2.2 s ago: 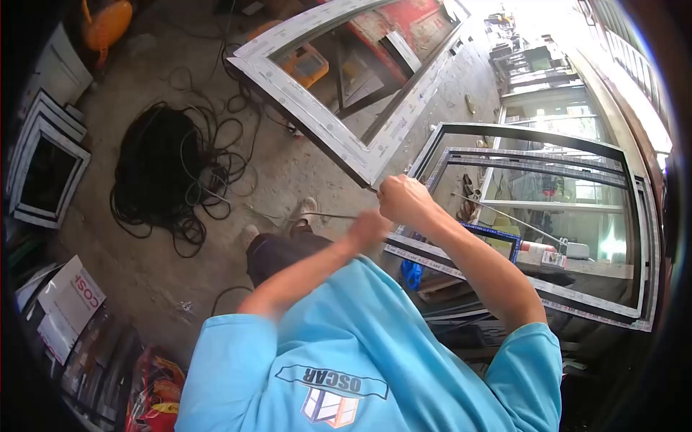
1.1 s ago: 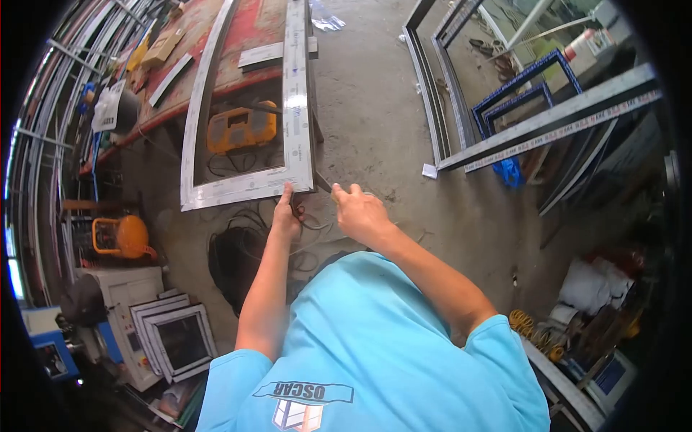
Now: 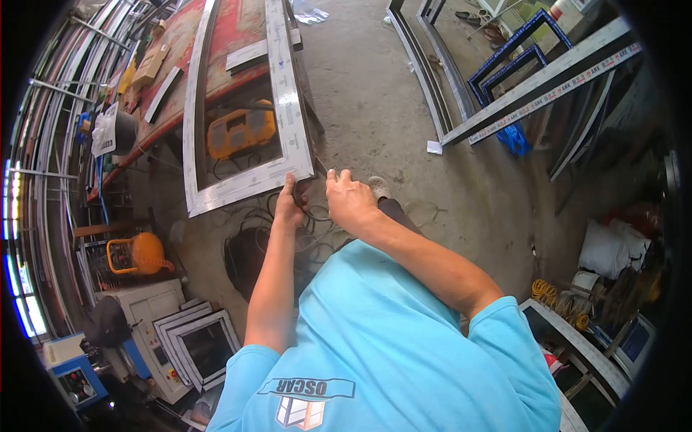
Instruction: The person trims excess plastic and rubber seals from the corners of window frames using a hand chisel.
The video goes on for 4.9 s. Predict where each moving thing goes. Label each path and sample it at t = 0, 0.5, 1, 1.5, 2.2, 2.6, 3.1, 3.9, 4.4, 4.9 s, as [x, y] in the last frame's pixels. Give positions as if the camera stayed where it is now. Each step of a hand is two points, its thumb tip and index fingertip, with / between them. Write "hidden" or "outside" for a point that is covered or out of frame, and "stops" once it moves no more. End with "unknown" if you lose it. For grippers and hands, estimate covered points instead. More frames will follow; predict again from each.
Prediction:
wooden-handled chisel: [325, 174] [336, 175] [344, 176] [343, 168] [334, 157] [337, 156] [334, 154] [349, 159] [337, 157] [332, 154]
long grey seal strip: [316, 219] [325, 219] [340, 222] [340, 213] [341, 200] [344, 199] [301, 228] [323, 259] [339, 255] [346, 249]
left hand: [289, 172]/[302, 177] [296, 179]/[305, 181] [323, 188]/[322, 187] [322, 178]/[313, 178] [323, 173]/[313, 176] [324, 174]/[314, 178] [320, 177]/[320, 176] [321, 174]/[316, 175] [323, 166]/[307, 171] [322, 169]/[315, 164]
right hand: [339, 200]/[336, 172] [345, 194]/[345, 173] [354, 190]/[349, 170] [358, 175]/[343, 164] [364, 168]/[339, 159] [357, 159]/[348, 159] [349, 161]/[334, 149] [356, 164]/[347, 148] [344, 159]/[331, 149] [339, 152]/[330, 146]

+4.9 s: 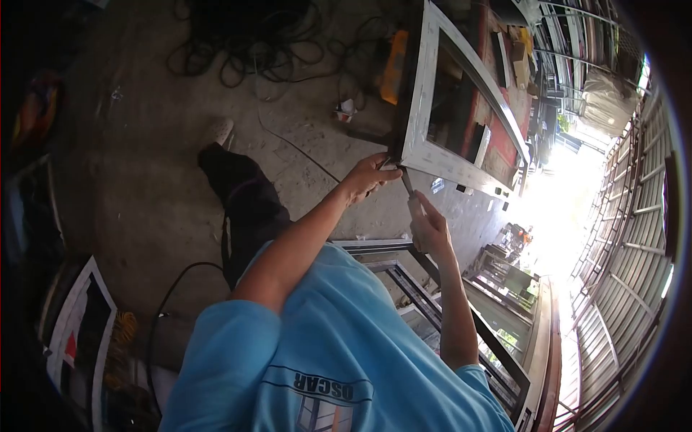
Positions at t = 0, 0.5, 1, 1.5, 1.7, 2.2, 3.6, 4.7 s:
wooden-handled chisel: [412, 197] [411, 198] [406, 196] [413, 189] [414, 191] [413, 195] [385, 243] [450, 263]
long grey seal strip: [277, 136] [274, 141] [271, 144] [274, 144] [273, 143] [270, 142] hidden [408, 239]
left hand: [401, 176]/[400, 165] [405, 174]/[403, 160] [403, 173]/[402, 158] [402, 174]/[401, 158] [402, 173]/[402, 160] [404, 174]/[403, 160] [394, 164]/[385, 160] [378, 230]/[370, 217]
right hand: [417, 210]/[415, 195] [415, 212]/[415, 197] [406, 210]/[410, 197] [418, 214]/[421, 186] [416, 214]/[420, 186] [417, 213]/[418, 195] [381, 260]/[392, 242] [441, 266]/[436, 263]

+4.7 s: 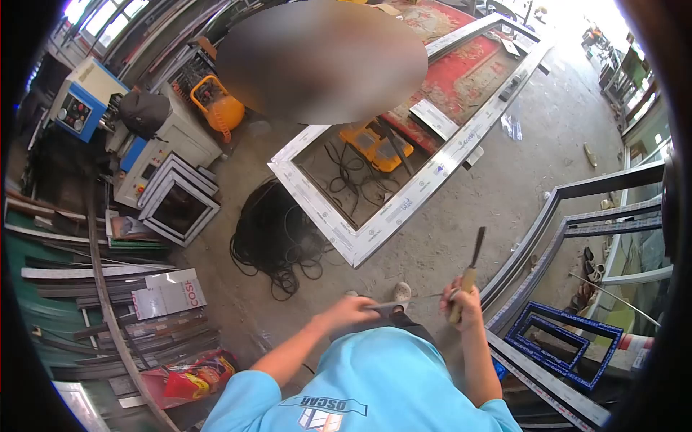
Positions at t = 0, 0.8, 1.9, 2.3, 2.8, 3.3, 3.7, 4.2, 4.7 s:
wooden-handled chisel: [470, 272] [544, 256] [617, 236] [625, 208] [632, 157] [623, 106] [612, 77] [596, 42] [590, 40]
long grey seal strip: [405, 300] [362, 218] [562, 155] [574, 110] [586, 73] [578, 47] [574, 50] [574, 33] [586, 40]
left hand: [376, 316]/[378, 307] [185, 99]/[175, 99] [480, 49]/[477, 50] [508, 15]/[501, 15] [538, 10]/[535, 3] [534, 5]/outside [581, 16]/[581, 13] [588, 0]/outside outside/[588, 2]
right hand: [454, 290]/[457, 287] [527, 271]/[529, 265] [610, 233]/[611, 233] [621, 205]/[619, 204] [627, 153]/[627, 153] [619, 101]/[620, 103] [607, 76]/[608, 77] [594, 42]/[594, 44] [589, 42]/[589, 43]

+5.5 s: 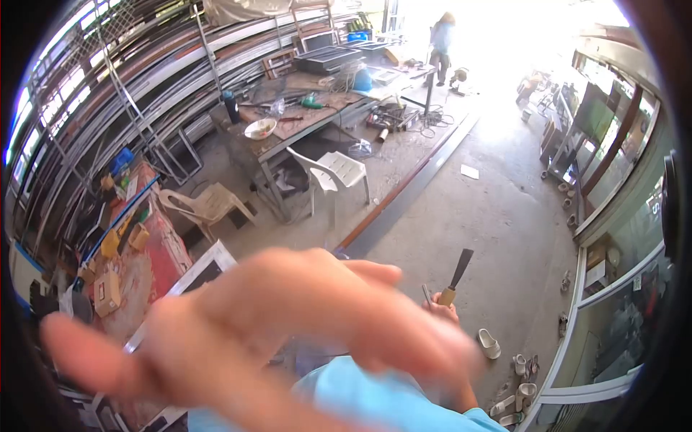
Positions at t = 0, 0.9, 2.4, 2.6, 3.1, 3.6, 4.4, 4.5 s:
wooden-handled chisel: [450, 289] [445, 303] [402, 271] [399, 266] [401, 262] [404, 271] [338, 289] [327, 290]
long grey seal strip: [427, 295] [270, 349] [288, 345] [287, 344] [284, 343] [268, 340] [237, 335] [235, 334]
left hand: [89, 305]/[326, 430] [176, 374]/outside [301, 350]/[303, 356] [307, 354]/[310, 358] [319, 353]/[323, 352] outside/[325, 417] [348, 333]/[335, 318] [345, 338]/[339, 331]
right hand: [434, 303]/[434, 300] [428, 318]/[429, 316] [389, 289]/[391, 292] [386, 285]/[388, 288] [389, 282]/[390, 283] [391, 290]/[393, 288] [335, 310]/[337, 308] [324, 311]/[327, 310]

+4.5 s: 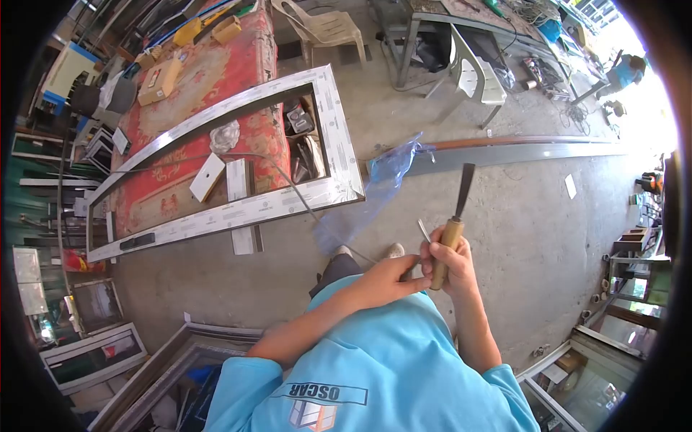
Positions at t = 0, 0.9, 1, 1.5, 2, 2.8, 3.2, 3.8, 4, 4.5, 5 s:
wooden-handled chisel: [455, 221] [417, 200] [413, 195] [418, 198] [411, 201] [398, 207] [398, 201] [394, 202] [395, 202] [393, 207] [406, 201]
long grey seal strip: [301, 197] [260, 123] [279, 125] [301, 180] hidden hidden hidden hidden hidden hidden hidden
left hand: [427, 284]/[421, 265] [162, 287]/[184, 326] [193, 286]/[227, 338] [264, 249]/[261, 249] unknown
right hand: [436, 245]/[435, 242] [404, 221]/[402, 215] [409, 217]/[409, 206] [428, 214]/[425, 197] unknown

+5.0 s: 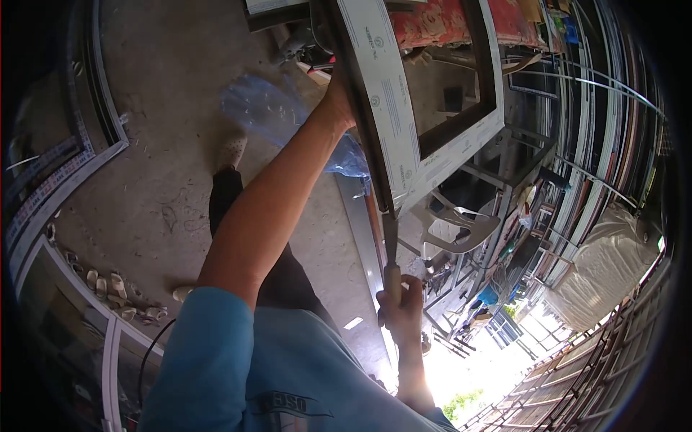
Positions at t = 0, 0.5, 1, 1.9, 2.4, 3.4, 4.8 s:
wooden-handled chisel: [391, 264] [392, 271] [395, 264] [393, 260] [395, 253] [393, 257] [458, 308]
left hand: [358, 44]/[392, 53] [355, 45]/[393, 52] [355, 47]/[393, 56] [352, 47]/[390, 55] [347, 50]/[390, 55] [349, 55]/[392, 56] [405, 308]/[401, 300]
right hand: [384, 289]/[392, 275] [399, 289]/[402, 269] [396, 284]/[404, 264] [393, 280]/[398, 262] [395, 272]/[399, 253] [395, 278]/[393, 258] [429, 313]/[438, 310]

